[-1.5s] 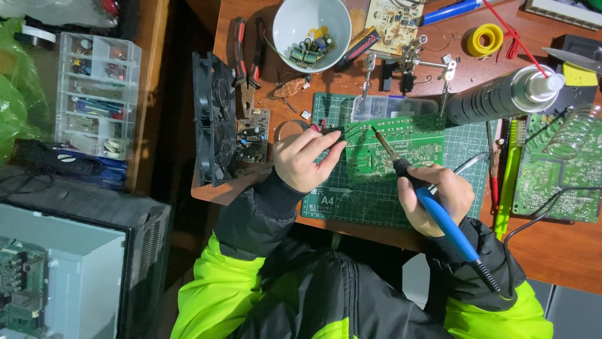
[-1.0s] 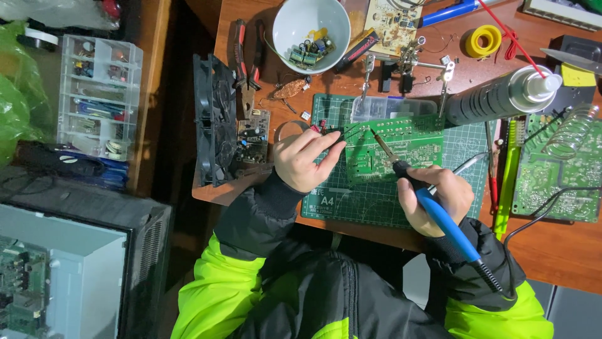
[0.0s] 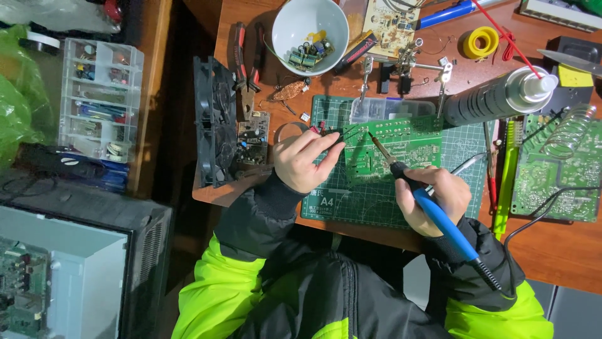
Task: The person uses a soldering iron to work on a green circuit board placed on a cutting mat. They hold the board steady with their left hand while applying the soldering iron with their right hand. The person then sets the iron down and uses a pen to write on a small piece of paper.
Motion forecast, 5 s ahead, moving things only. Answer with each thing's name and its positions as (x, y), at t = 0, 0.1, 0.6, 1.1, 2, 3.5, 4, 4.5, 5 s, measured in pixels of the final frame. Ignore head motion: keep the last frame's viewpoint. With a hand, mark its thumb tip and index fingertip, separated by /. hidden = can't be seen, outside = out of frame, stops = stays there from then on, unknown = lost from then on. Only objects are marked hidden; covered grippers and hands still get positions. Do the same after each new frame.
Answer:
blue-handled soldering iron: (429, 205) (429, 205) (429, 205) (428, 204) (428, 204) (439, 211) (479, 242) (481, 260) (484, 258)
black tweezers: (340, 137) (340, 137) (339, 137) (339, 136) (339, 136) (335, 135) (339, 152) (361, 213) (368, 213)
left hand: (340, 144)/(338, 138) (340, 144)/(338, 138) (340, 144)/(338, 139) (340, 144)/(337, 139) (340, 144)/(338, 139) (336, 138)/(334, 133) (347, 158)/(346, 149) (367, 215)/(361, 210) (372, 214)/(372, 210)
right hand: (402, 178)/(402, 172) (405, 177)/(405, 173) (401, 178)/(401, 172) (404, 178)/(404, 171) (403, 179)/(404, 172) (412, 179)/(414, 174) (459, 215)/(467, 208) (473, 238)/(470, 229) (477, 231)/(471, 225)

